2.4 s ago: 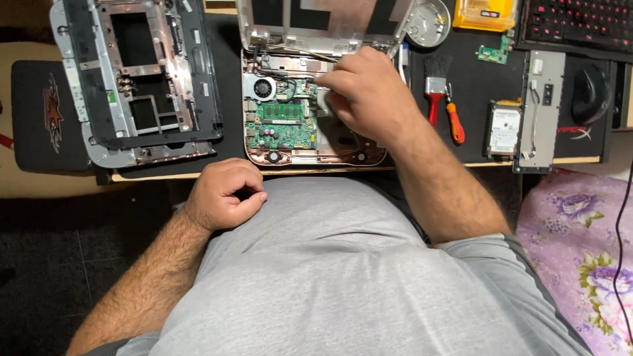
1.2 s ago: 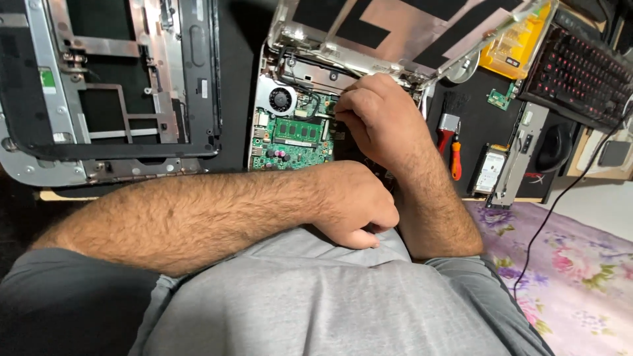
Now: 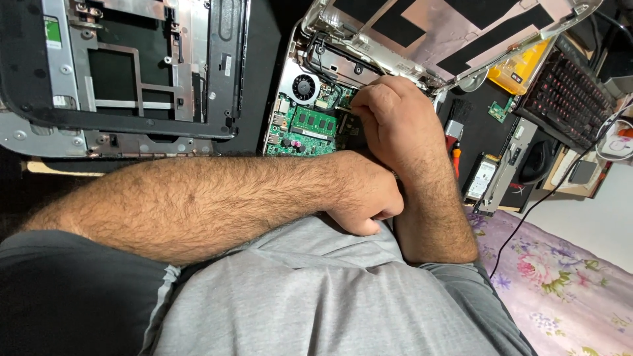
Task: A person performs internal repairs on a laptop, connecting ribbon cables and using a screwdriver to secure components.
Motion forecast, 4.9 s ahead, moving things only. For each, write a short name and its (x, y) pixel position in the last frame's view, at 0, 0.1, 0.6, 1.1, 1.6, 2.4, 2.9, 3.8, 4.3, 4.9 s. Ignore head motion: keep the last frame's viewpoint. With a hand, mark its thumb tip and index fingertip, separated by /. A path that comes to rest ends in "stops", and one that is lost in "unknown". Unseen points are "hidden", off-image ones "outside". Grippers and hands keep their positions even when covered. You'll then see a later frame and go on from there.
laptop display cable with blue tape: (356, 57) (356, 57) (358, 59) (357, 59) (361, 63) (374, 63) (373, 63) (385, 71) (384, 69) (370, 67)
left hand: (376, 231)/(372, 217) (377, 230)/(373, 217) (380, 233)/(375, 218) (384, 237)/(379, 220) (383, 238)/(380, 221) (381, 235)/(380, 218) (381, 236)/(380, 220) (304, 81)/(309, 70) (307, 76)/(291, 68) (310, 66)/(298, 62)
right hand: (355, 106)/(360, 102) (355, 106)/(360, 102) (356, 109)/(361, 104) (363, 107)/(364, 101) (359, 120)/(364, 105) (399, 122)/(400, 117) (381, 119)/(388, 112) (384, 140)/(389, 138) (377, 146)/(386, 133) (330, 134)/(345, 82)

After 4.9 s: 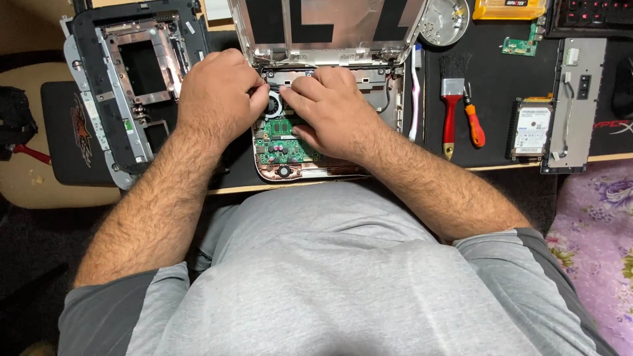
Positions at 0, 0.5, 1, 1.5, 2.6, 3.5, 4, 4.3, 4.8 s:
laptop display cable with blue tape: (309, 69) (329, 68) (350, 68) (342, 67) hidden hidden hidden hidden hidden
left hand: (261, 89)/(254, 89) (256, 93)/(254, 88) (265, 88)/(254, 90) (264, 84)/(255, 85) (255, 78)/(237, 62) (257, 72)/(235, 61) (256, 78)/(240, 62) (250, 74)/(237, 63) (256, 73)/(235, 65)
right hand: (297, 133)/(283, 90) (279, 91)/(288, 94) (276, 90)/(282, 91) (277, 88)/(279, 86) (282, 120)/(269, 90) (281, 116)/(267, 93) (283, 119)/(264, 91) stops

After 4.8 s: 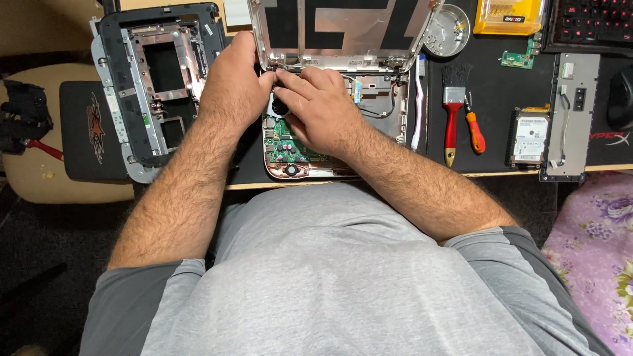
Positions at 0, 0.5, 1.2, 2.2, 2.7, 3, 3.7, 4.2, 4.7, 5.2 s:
left hand: (271, 75)/(252, 66) (261, 79)/(257, 64) (271, 82)/(253, 64) (276, 75)/(253, 68) (272, 61)/(257, 65) (268, 54)/(252, 67) (271, 52)/(254, 67) (276, 54)/(257, 65) (261, 55)/(248, 64) (274, 57)/(252, 63)
right hand: (294, 120)/(276, 89) (293, 118)/(278, 93) (293, 119)/(276, 90) (292, 117)/(284, 97) (298, 117)/(284, 79) (297, 114)/(286, 81) (294, 112)/(286, 79) (294, 114)/(285, 80) (295, 112)/(286, 78) (295, 123)/(283, 83)

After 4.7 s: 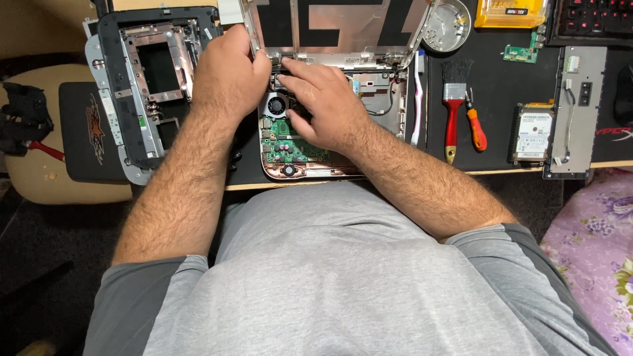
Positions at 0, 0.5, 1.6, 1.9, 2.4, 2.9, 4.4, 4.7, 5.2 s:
left hand: (255, 54)/(242, 63) (268, 55)/(246, 62) (268, 52)/(243, 53) (273, 51)/(247, 55) (280, 53)/(263, 48) (273, 51)/(265, 41) (281, 174)/(280, 161) (300, 197)/(300, 189) (296, 201)/(293, 198)
right hand: (291, 111)/(281, 77) (291, 122)/(278, 81) (293, 121)/(278, 87) (293, 121)/(279, 92) (291, 121)/(281, 92) (293, 120)/(283, 95) (429, 156)/(432, 152) (422, 153)/(426, 150) (403, 172)/(410, 149)

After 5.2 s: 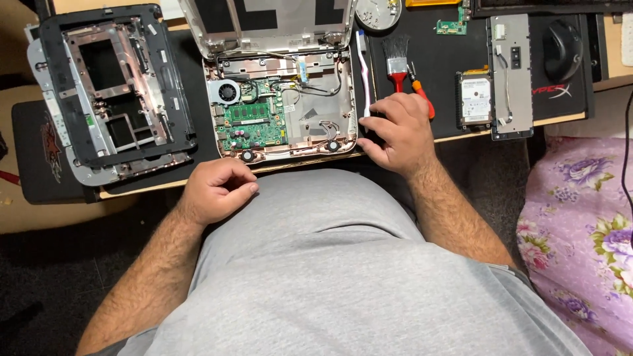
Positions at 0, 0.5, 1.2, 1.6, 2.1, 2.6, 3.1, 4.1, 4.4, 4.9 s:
left hand: (257, 185)/(254, 182) (255, 185)/(253, 181) (254, 184)/(251, 181) (252, 185)/(250, 181) (251, 186)/(249, 182) (244, 179)/(249, 182) (243, 180)/(242, 182) (202, 224)/(195, 240) (206, 210)/(195, 225) (222, 200)/(216, 217)
right hand: (357, 142)/(361, 121) (357, 132)/(364, 119) (358, 124)/(367, 109) (360, 123)/(368, 110) (363, 121)/(368, 112) (480, 100)/(476, 125) (388, 124)/(395, 98) (392, 190)/(410, 206) (385, 185)/(405, 193) (399, 175)/(414, 184)

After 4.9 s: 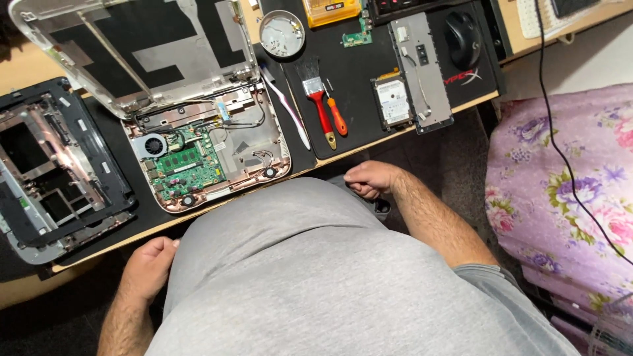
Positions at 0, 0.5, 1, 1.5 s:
left hand: (177, 242)/(174, 260) (179, 238)/(181, 257) (172, 241)/(161, 269) (168, 248)/(174, 248)
right hand: (344, 179)/(359, 185) (342, 187)/(358, 192) (363, 50)/(354, 19) (366, 55)/(362, 45)

